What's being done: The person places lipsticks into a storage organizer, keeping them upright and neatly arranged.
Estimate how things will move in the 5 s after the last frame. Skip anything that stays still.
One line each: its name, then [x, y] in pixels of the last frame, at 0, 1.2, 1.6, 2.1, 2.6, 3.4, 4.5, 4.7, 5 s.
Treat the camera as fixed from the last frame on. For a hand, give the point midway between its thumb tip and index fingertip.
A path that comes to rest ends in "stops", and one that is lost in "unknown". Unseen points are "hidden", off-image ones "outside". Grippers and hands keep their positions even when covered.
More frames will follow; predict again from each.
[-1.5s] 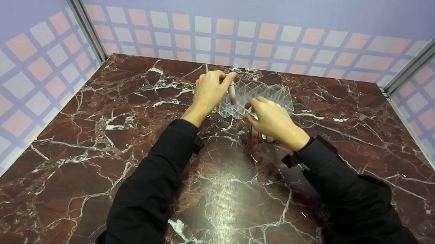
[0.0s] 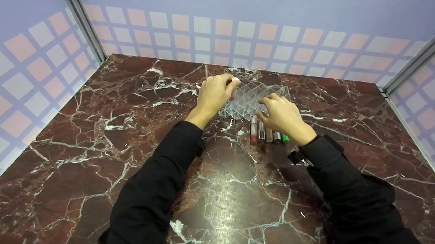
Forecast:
left hand: [236, 80] [235, 88] [235, 89] [235, 89] [234, 88] [237, 96] [235, 123] stops
right hand: [255, 106] [256, 106] [256, 107] [256, 107] [256, 106] [259, 109] [249, 138] stops

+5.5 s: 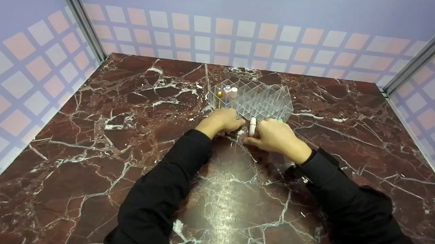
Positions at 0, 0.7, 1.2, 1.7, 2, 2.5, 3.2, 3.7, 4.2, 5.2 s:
red-brown lip gloss with white cap: [252, 128] [243, 135] [242, 135] [241, 136] [241, 136] [241, 136] [241, 131] [242, 124] [243, 115] [246, 104]
left hand: [236, 123] [237, 121] [233, 122] [231, 123] [232, 123] [232, 123] [233, 119] [235, 112] [237, 101] [240, 91]
right hand: [250, 139] [244, 142] [244, 143] [243, 144] [243, 144] [243, 144] [244, 141] [242, 137] [244, 127] [245, 117]

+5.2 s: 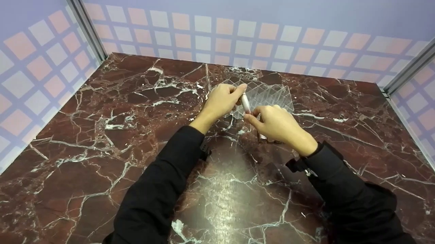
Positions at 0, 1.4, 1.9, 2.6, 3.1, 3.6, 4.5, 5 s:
red-brown lip gloss with white cap: [246, 104] [249, 95] [245, 87] [242, 84] [243, 82] [243, 85] stops
left hand: [241, 91] [247, 75] [246, 71] [243, 69] [245, 69] [245, 72] [242, 77] [243, 81]
right hand: [245, 117] [248, 108] [255, 106] [260, 107] stops

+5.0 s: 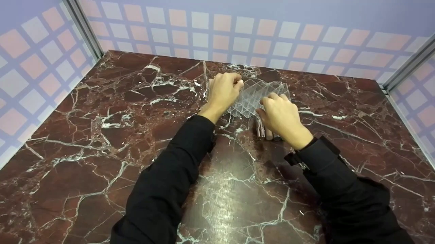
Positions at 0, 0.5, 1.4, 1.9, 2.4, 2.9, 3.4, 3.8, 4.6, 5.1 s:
shiny metallic lipstick: [260, 129] [260, 129] [260, 129] [260, 129] [260, 129] [259, 127] [256, 127] [255, 125] [252, 122] [251, 123]
left hand: [241, 78] [241, 80] [240, 81] [240, 79] [244, 84] [247, 112] [241, 123] [242, 120] [242, 116] [243, 114]
right hand: [258, 105] [258, 105] [258, 105] [258, 105] [259, 116] [259, 132] [255, 126] [260, 131] [254, 131] [252, 131]

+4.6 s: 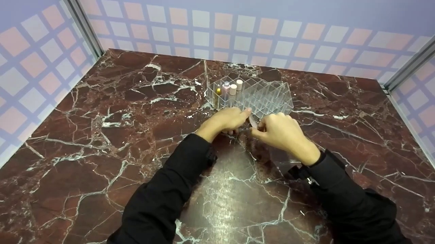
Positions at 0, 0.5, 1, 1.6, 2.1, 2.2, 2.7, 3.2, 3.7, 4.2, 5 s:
shiny metallic lipstick: [253, 122] [251, 122] [251, 122] [251, 121] [252, 118] [252, 116] [252, 108] [253, 98] [249, 85] [243, 83] [246, 82]
left hand: [243, 115] [243, 114] [243, 114] [244, 113] [246, 107] [247, 105] [253, 96] [253, 83] [251, 72] [245, 71] [249, 77]
right hand: [254, 130] [252, 131] [253, 134] [252, 134] [251, 130] [251, 128] [251, 119] [249, 105] [262, 100] [263, 104] [264, 104]

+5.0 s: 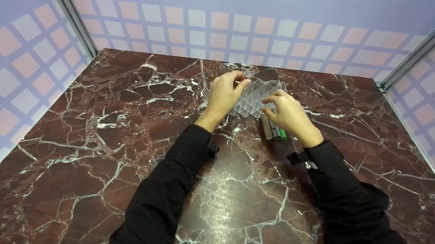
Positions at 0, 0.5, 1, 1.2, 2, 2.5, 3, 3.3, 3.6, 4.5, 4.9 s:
left hand: [246, 77] [246, 80] [243, 80] [243, 82] [243, 86] [242, 88] [242, 89] [243, 86] [243, 89] [241, 92] [241, 93]

